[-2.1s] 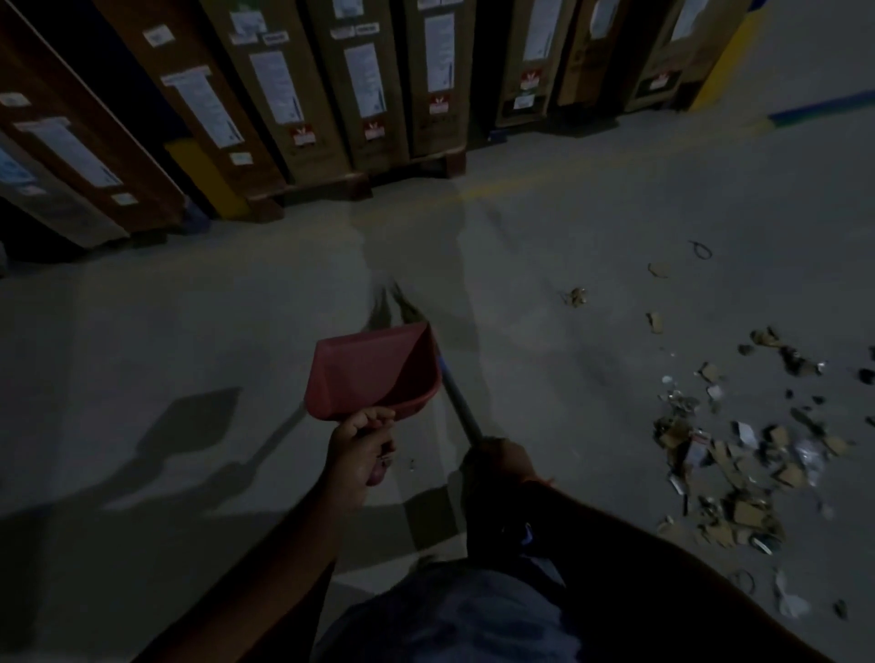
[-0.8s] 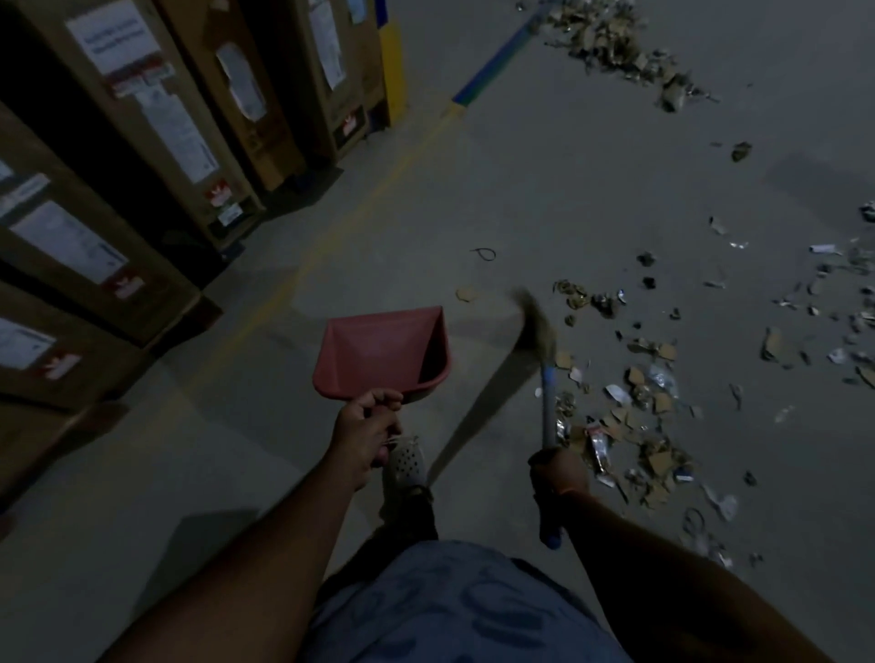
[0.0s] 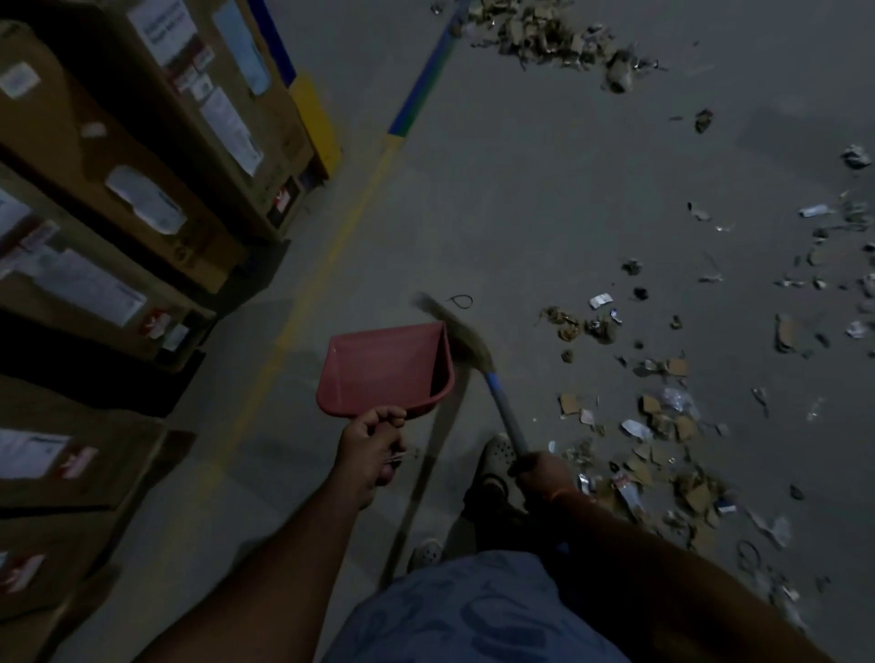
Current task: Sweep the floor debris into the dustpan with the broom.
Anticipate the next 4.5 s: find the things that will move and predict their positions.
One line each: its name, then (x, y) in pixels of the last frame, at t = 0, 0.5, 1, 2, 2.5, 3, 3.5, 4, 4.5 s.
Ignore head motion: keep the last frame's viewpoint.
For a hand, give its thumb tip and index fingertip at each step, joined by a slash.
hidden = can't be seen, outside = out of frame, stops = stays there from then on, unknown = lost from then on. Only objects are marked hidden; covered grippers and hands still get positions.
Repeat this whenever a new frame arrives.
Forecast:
red plastic dustpan: (387, 372) (478, 262) (544, 192) (635, 277) (626, 171) (632, 199) (585, 221) (537, 202) (522, 198)
grass broom with blue and grey handle: (496, 388) (614, 265) (634, 267) (609, 456) (617, 277) (609, 285) (521, 397) (521, 287) (461, 369)
cardboard and paper scraps: (654, 437) (654, 437) (654, 437) (695, 387) (711, 255) (717, 212) (676, 242) (623, 210) (605, 167)
small metal binder clip: (398, 457) (477, 343) (506, 263) (557, 316) (562, 215) (555, 223) (501, 241) (459, 226) (447, 219)
left hand: (394, 433)/(403, 422) (471, 324)/(485, 310) (509, 241)/(523, 234) (571, 302)/(585, 304) (570, 203)/(584, 202) (568, 213)/(580, 215) (520, 232)/(531, 234) (476, 216)/(487, 219) (463, 209)/(473, 212)
right hand: (516, 478)/(513, 474) (588, 373)/(583, 363) (572, 372)/(562, 352) (524, 453)/(520, 460) (553, 319)/(545, 318) (504, 320)/(506, 301) (457, 369)/(455, 378) (423, 328)/(423, 314) (390, 350)/(378, 342)

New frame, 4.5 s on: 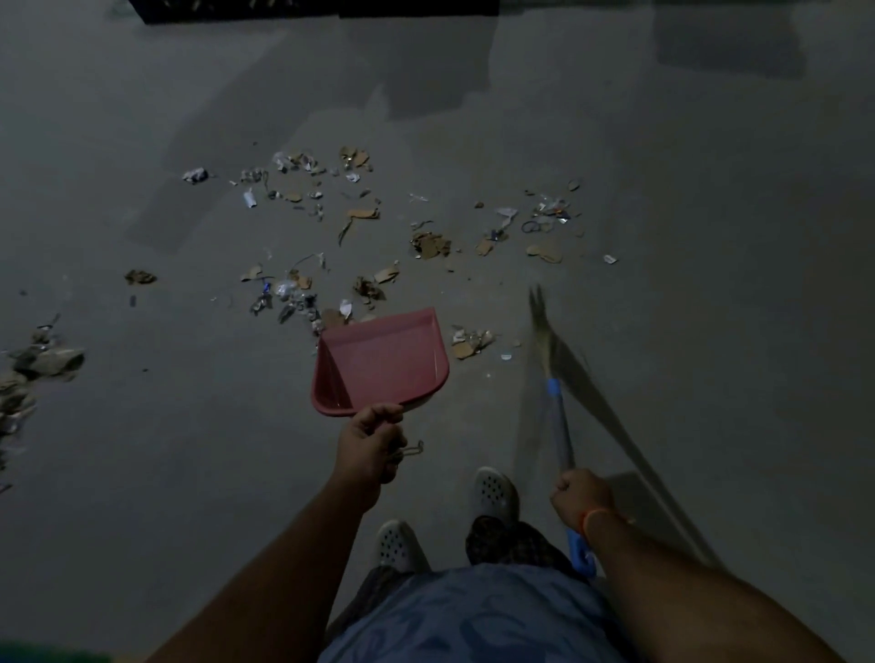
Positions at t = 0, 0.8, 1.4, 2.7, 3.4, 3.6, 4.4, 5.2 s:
red plastic dustpan: (380, 364) (284, 431) (299, 422) (493, 244) (496, 158) (528, 134) (449, 128) (436, 125)
grass broom with blue and grey handle: (556, 399) (387, 413) (439, 447) (614, 324) (546, 198) (627, 188) (519, 187) (502, 143)
cardboard and paper scraps: (355, 280) (249, 341) (319, 299) (319, 299) (393, 160) (411, 153) (388, 131) (361, 124)
small metal binder clip: (410, 450) (312, 517) (326, 512) (502, 322) (508, 220) (544, 200) (484, 185) (469, 176)
left hand: (394, 433)/(400, 418) (296, 501)/(302, 486) (310, 491)/(317, 477) (491, 305)/(500, 294) (498, 211)/(506, 198) (532, 187)/(540, 174) (467, 174)/(469, 162) (455, 168)/(457, 156)
right hand: (559, 489)/(563, 503) (432, 539)/(422, 541) (446, 553)/(444, 561) (598, 385)/(598, 391) (586, 281)/(579, 276) (625, 271)/(626, 271) (547, 222)/(549, 231) (549, 209)/(541, 208)

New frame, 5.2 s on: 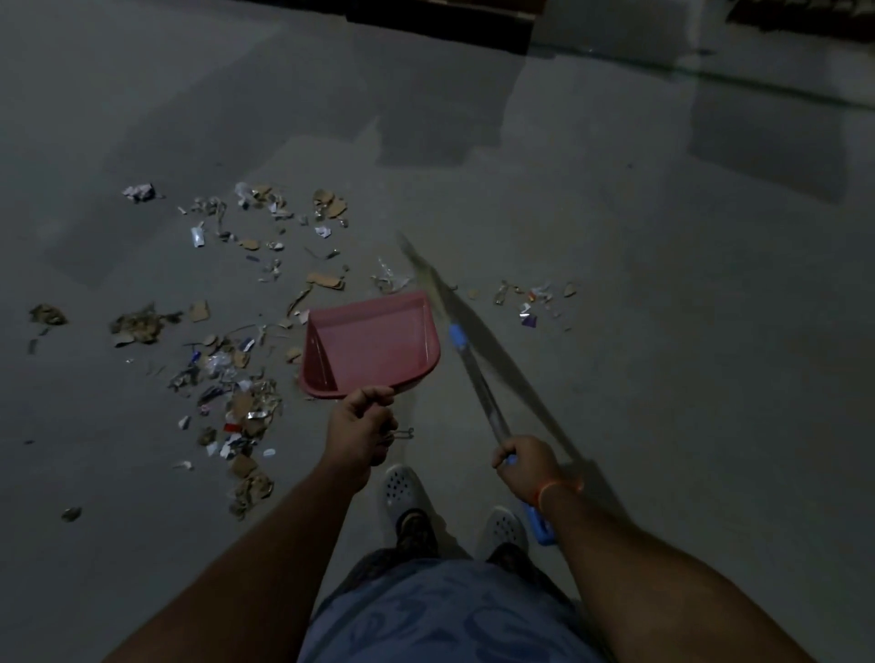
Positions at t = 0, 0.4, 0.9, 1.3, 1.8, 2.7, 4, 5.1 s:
red plastic dustpan: (370, 346) (435, 336) (380, 347) (356, 361) (370, 384) (343, 309) (315, 177) (196, 175)
grass broom with blue and grey handle: (466, 353) (597, 370) (502, 356) (430, 369) (486, 419) (416, 337) (419, 225) (270, 192)
cardboard and paper scraps: (241, 376) (267, 377) (265, 371) (248, 368) (251, 389) (206, 376) (243, 272) (187, 298)
small metal binder clip: (402, 433) (449, 426) (404, 436) (392, 446) (411, 469) (383, 393) (364, 240) (269, 220)
left hand: (386, 414)/(390, 401) (435, 404)/(444, 393) (390, 415)/(397, 403) (374, 426)/(379, 413) (393, 452)/(396, 437) (367, 373)/(370, 359) (344, 231)/(344, 218) (253, 215)/(247, 199)
right hand: (508, 469)/(496, 471) (576, 438)/(576, 448) (525, 419)/(527, 422) (494, 445)/(483, 450) (540, 522)/(538, 531) (496, 435)/(475, 436) (452, 282)/(457, 288) (350, 209)/(340, 218)

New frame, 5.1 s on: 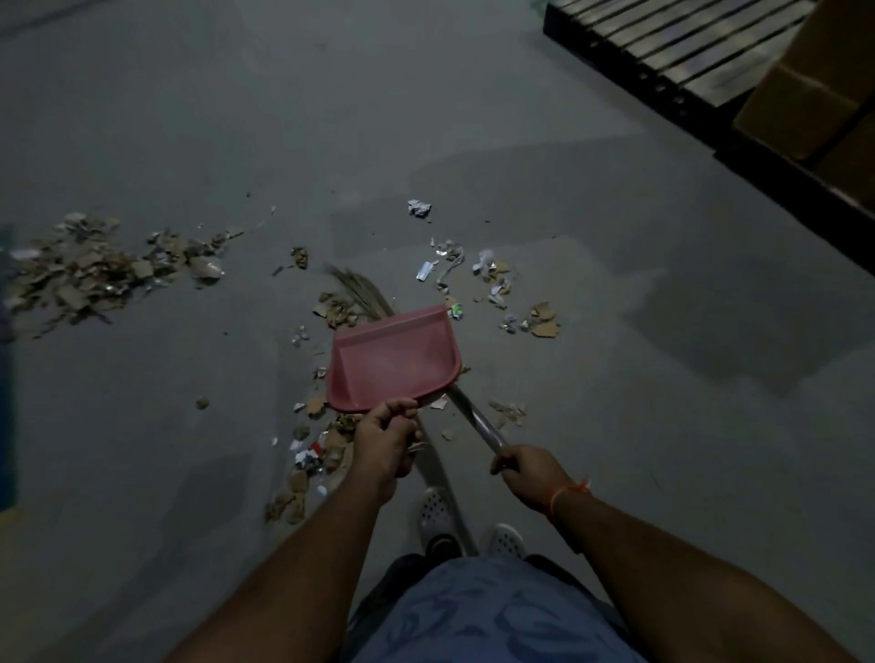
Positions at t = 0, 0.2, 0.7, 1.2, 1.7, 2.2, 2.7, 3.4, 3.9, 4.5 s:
red plastic dustpan: (394, 360) (440, 361) (540, 391) (478, 414) (301, 449) (372, 397) (434, 324) (435, 265) (384, 232) (388, 196)
grass broom with blue and grey handle: (453, 392) (500, 395) (695, 499) (593, 542) (355, 506) (499, 430) (541, 369) (525, 278) (476, 269) (444, 231)
cardboard and paper scraps: (321, 417) (359, 415) (359, 415) (359, 415) (258, 498) (273, 452) (352, 386) (366, 321) (334, 271) (337, 232)
small metal binder clip: (416, 447) (459, 449) (543, 490) (479, 520) (321, 547) (388, 488) (463, 408) (461, 336) (415, 289) (420, 250)
left hand: (409, 428)/(414, 413) (447, 432)/(455, 418) (531, 464)/(540, 451) (466, 492)/(477, 478) (317, 518)/(323, 506) (379, 469)/(387, 452) (447, 387)/(452, 373) (451, 321)/(454, 306) (404, 278)/(406, 265) (411, 241)/(412, 226)
right hand: (508, 473)/(490, 472) (550, 487)/(535, 487) (663, 598)/(649, 595) (562, 634)/(558, 640) (429, 630)/(406, 633) (516, 546)/(502, 544) (564, 442)/(564, 451) (576, 372)/(559, 365) (509, 324)/(511, 331) (506, 280)/(488, 283)

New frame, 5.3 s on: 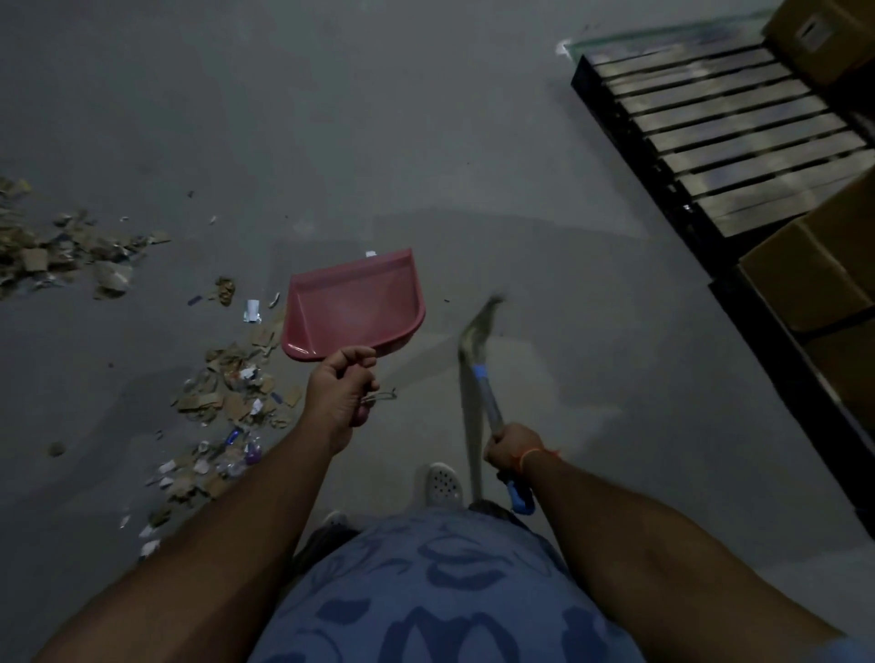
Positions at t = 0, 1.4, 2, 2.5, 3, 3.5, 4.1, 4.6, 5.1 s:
red plastic dustpan: (353, 308) (99, 346) (155, 287) (164, 271) (190, 286) (201, 309) (165, 287) (151, 287) (126, 386)
grass broom with blue and grey handle: (483, 381) (224, 354) (355, 266) (264, 286) (373, 291) (417, 365) (261, 327) (351, 273) (220, 287)
cardboard and paper scraps: (232, 410) (35, 468) (94, 406) (96, 346) (48, 354) (48, 354) (48, 354) (48, 354) (131, 279)
small metal binder clip: (383, 395) (160, 418) (213, 352) (219, 335) (233, 364) (234, 391) (216, 368) (226, 339) (236, 398)
left hand: (369, 377)/(373, 360) (150, 397)/(146, 383) (199, 339)/(195, 325) (205, 322)/(199, 308) (219, 348)/(218, 332) (229, 373)/(225, 355) (203, 349)/(199, 331) (209, 331)/(202, 316) (215, 389)/(197, 382)
right hand: (491, 451)/(496, 453) (314, 423)/(318, 428) (369, 324)/(370, 330) (315, 313)/(310, 317) (390, 376)/(387, 382) (409, 429)/(407, 436) (327, 383)/(324, 385) (371, 320)/(377, 324) (302, 307)/(302, 311)

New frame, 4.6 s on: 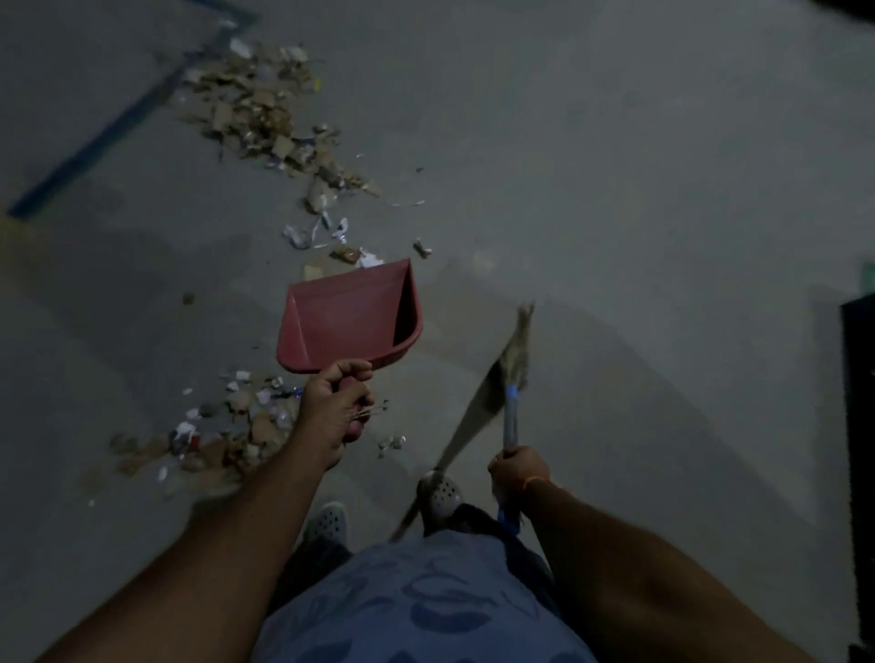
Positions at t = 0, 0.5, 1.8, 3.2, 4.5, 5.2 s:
red plastic dustpan: (350, 319) (267, 403) (161, 514) (429, 416) (562, 314) (495, 198)
grass broom with blue and grey handle: (511, 399) (397, 333) (306, 401) (426, 345) hidden (416, 109)
cardboard and paper scraps: (253, 417) (347, 359) (274, 332) (420, 222) hidden (440, 28)
small metal binder clip: (370, 410) (338, 480) (296, 503) (508, 378) (601, 274) (550, 186)
left hand: (363, 389)/(368, 375) (328, 453)/(320, 440) (270, 506)/(259, 499) (493, 395)/(486, 387) (599, 293)/(591, 288) (538, 192)/(531, 185)
right hand: (497, 461)/(499, 467) (448, 402)/(445, 406) (391, 406)/(393, 405) (498, 325)/(494, 331) unknown

